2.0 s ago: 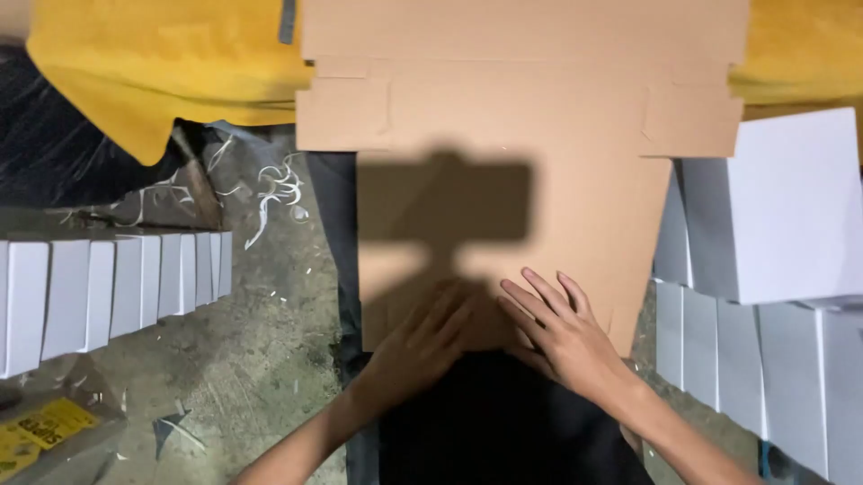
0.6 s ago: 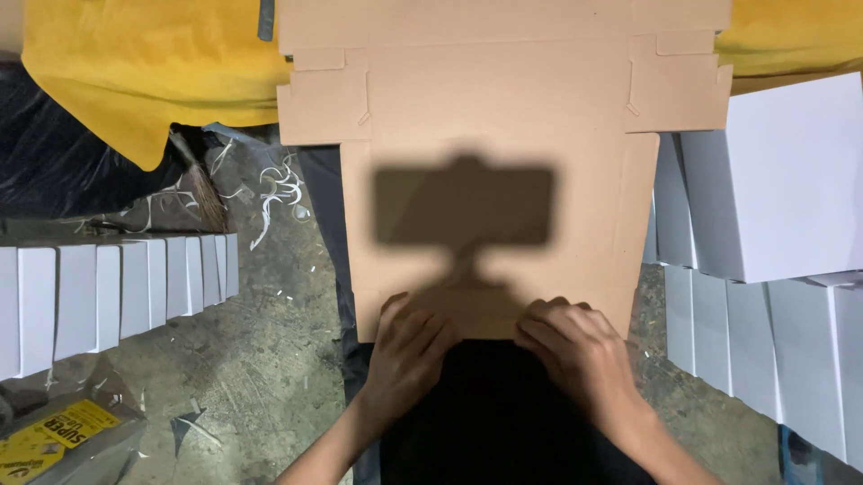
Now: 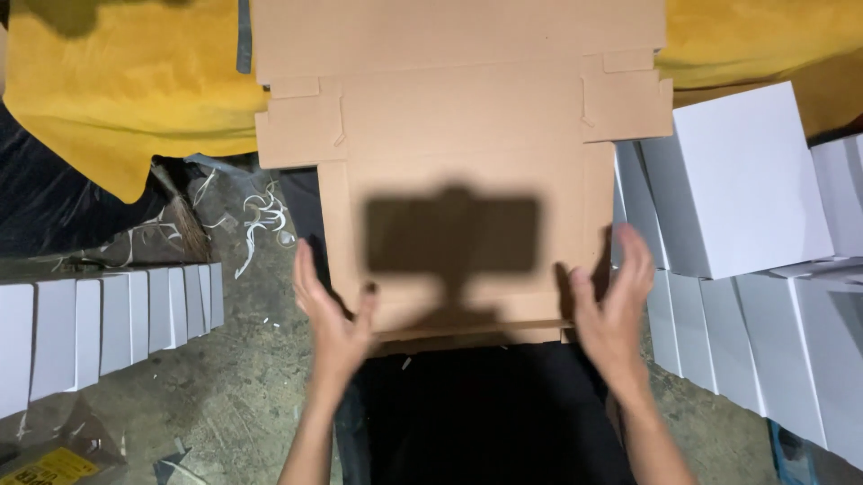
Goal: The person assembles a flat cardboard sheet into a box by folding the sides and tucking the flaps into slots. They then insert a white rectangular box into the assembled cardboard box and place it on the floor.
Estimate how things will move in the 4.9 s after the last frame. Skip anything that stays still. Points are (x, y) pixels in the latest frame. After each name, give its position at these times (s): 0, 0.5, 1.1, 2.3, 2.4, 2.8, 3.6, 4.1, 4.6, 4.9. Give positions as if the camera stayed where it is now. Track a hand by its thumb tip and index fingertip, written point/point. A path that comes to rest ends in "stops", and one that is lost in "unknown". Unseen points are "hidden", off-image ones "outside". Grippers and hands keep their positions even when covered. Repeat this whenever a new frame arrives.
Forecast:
brown and white folding cardboard box: (465, 151) (468, 149) (462, 162) (468, 170) (470, 171) (471, 172) (479, 178) (483, 175) (478, 159) (474, 151)
left hand: (376, 291)/(304, 244) (375, 289)/(329, 246) (355, 341)/(341, 321) (367, 371)/(369, 350) (374, 371)/(374, 363) (378, 369)/(383, 349) (353, 368)/(384, 339) (372, 376)/(383, 366) (414, 322)/(410, 316) (422, 311)/(415, 316)
right hand: (578, 264)/(618, 228) (580, 270)/(638, 230) (626, 308)/(612, 293) (620, 355)/(604, 327) (614, 349)/(598, 336) (627, 389)/(604, 334) (618, 353)/(627, 327) (664, 381)/(667, 311) (603, 295)/(621, 298) (552, 287)/(549, 296)

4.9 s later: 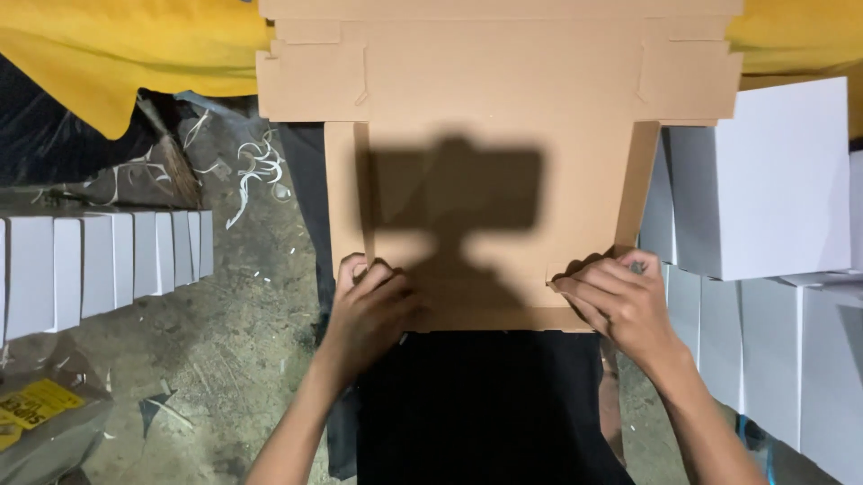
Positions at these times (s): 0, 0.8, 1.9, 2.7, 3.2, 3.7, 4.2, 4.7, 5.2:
brown and white folding cardboard box: (499, 124) (502, 128) (504, 123) (499, 121) (503, 96) (503, 84) (495, 93) (491, 94) (483, 97)
left hand: (423, 293)/(415, 298) (410, 322)/(418, 291) (428, 288)/(441, 277) (416, 275)/(421, 268) (286, 127)/(269, 114) (372, 141)/(347, 104) outside (332, 4)/outside (329, 11)/outside
right hand: (563, 281)/(558, 290) (580, 326)/(564, 279) (568, 273)/(563, 277) (559, 277)/(569, 270) (727, 76)/(713, 116) (634, 111)/(657, 55) outside outside outside

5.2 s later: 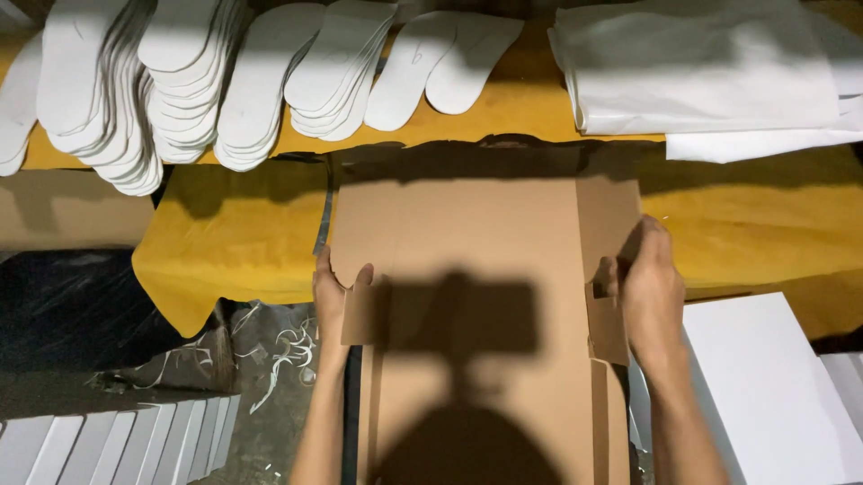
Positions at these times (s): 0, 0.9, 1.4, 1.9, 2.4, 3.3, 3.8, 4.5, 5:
brown and white folding cardboard box: (483, 323) (483, 313) (485, 313) (482, 321) (502, 316) (495, 311) (506, 316) (503, 311) (527, 320)
left hand: (376, 269)/(328, 245) (403, 153)/(403, 168) (479, 177)/(455, 188) (334, 217)/(336, 197) (325, 371)/(325, 368) (353, 202)/(342, 190) (354, 204)/(344, 195) (266, 364)/(278, 355) (379, 435)/(401, 414)
right hand: (613, 261)/(645, 222) (604, 159)/(608, 152) (489, 170)/(509, 178) (646, 165)/(653, 163) (480, 230)/(475, 196) (525, 185)/(562, 166) (613, 162)/(586, 167) (543, 428)/(535, 420) (573, 431)/(587, 444)

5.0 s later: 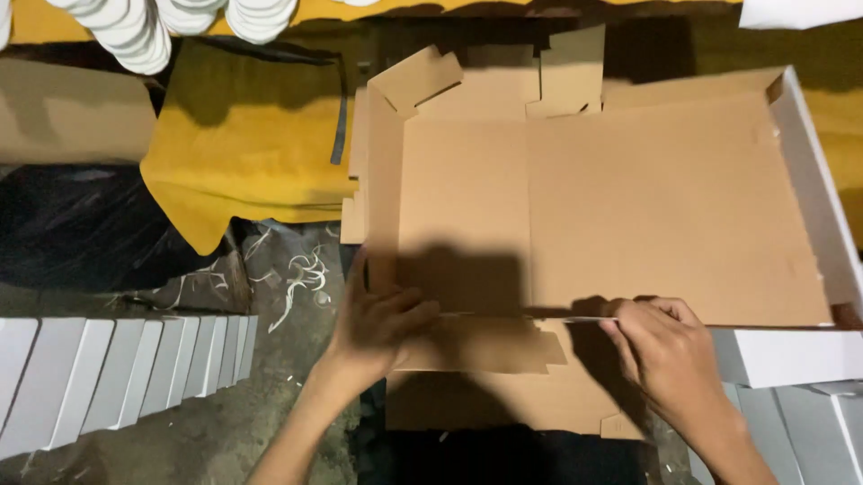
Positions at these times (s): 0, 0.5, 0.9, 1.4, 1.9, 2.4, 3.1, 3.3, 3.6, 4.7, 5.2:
brown and white folding cardboard box: (566, 216) (567, 233) (568, 232) (565, 227) (562, 222) (566, 210) (589, 227) (581, 228) (584, 229) (576, 234) (484, 244)
left hand: (414, 328)/(435, 310) (469, 346)/(479, 347) (482, 358)/(484, 358) (417, 406)/(401, 377) (458, 394)/(422, 340) (427, 339)/(420, 333) (553, 374)/(600, 332) (562, 396)/(604, 333) (565, 376)/(607, 333) (561, 381)/(616, 354) (593, 321)/(602, 286)
right hand: (608, 320)/(619, 334) (520, 350)/(526, 362) (520, 359)/(527, 359) (606, 380)/(590, 363) (583, 398)/(565, 337) (582, 336)/(584, 322) (583, 359)/(598, 359) (585, 357)/(590, 358) (593, 356)/(594, 364) (612, 366)/(610, 377) (596, 309)/(614, 296)

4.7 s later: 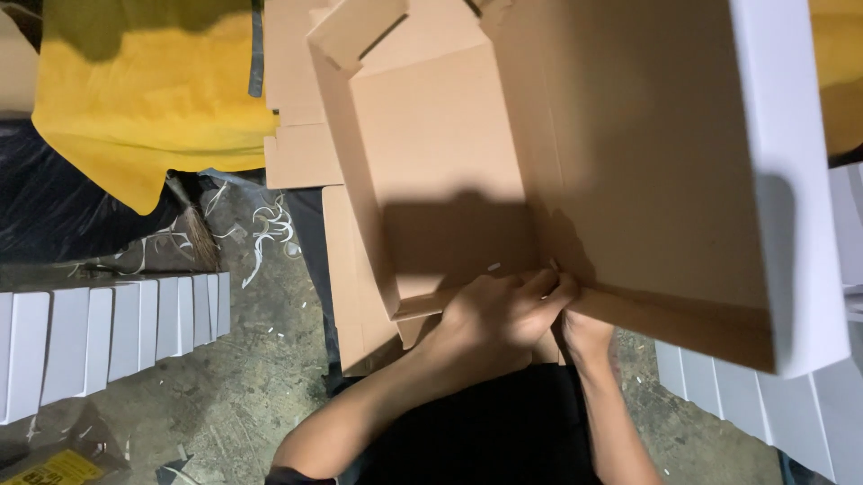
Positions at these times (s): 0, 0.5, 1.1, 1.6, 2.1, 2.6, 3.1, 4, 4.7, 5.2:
brown and white folding cardboard box: (533, 162) (420, 180) (398, 152) (406, 142) (389, 143) (374, 139) (360, 135) (353, 185) (358, 175) (391, 156)
left hand: (511, 321)/(567, 290) (534, 258)/(548, 219) (516, 194)/(508, 189) (453, 330)/(450, 321) (463, 333)/(466, 313) (470, 330)/(476, 278) (454, 296)/(470, 296) (396, 346)/(415, 324) (420, 322)/(436, 301) (445, 288)/(470, 280)
right hand: (577, 298)/(574, 310) (550, 243)/(569, 228) (509, 226)/(517, 220) (549, 296)/(550, 306) (477, 320)/(490, 324) (489, 323)/(482, 302) (487, 276)/(479, 279) (510, 329)/(507, 322) (488, 290)/(508, 300) (521, 296)/(511, 297)

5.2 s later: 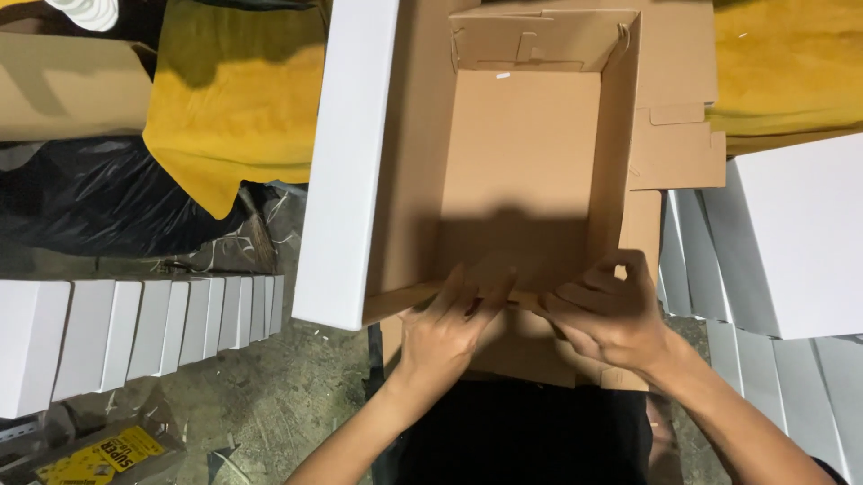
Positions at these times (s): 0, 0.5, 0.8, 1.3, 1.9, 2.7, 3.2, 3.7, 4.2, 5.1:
brown and white folding cardboard box: (438, 168) (431, 157) (435, 155) (458, 159) (449, 158) (431, 163) (480, 142) (523, 126) (527, 111) (541, 114)
left hand: (482, 294)/(507, 288) (459, 341)/(456, 330) (420, 333)/(415, 323) (462, 328)/(429, 294) (481, 302)/(477, 282) (554, 305)/(575, 298) (502, 343)/(515, 314) (457, 291)/(457, 291) (440, 258)/(436, 226) (421, 172)/(414, 184)
right hand: (558, 306)/(548, 308) (644, 282)/(656, 258) (561, 340)/(576, 313) (590, 328)/(588, 277) (593, 273)/(608, 263) (570, 299)/(583, 276) (503, 327)/(534, 337) (452, 295)/(476, 298) (481, 187)/(464, 190) (430, 155)/(440, 164)

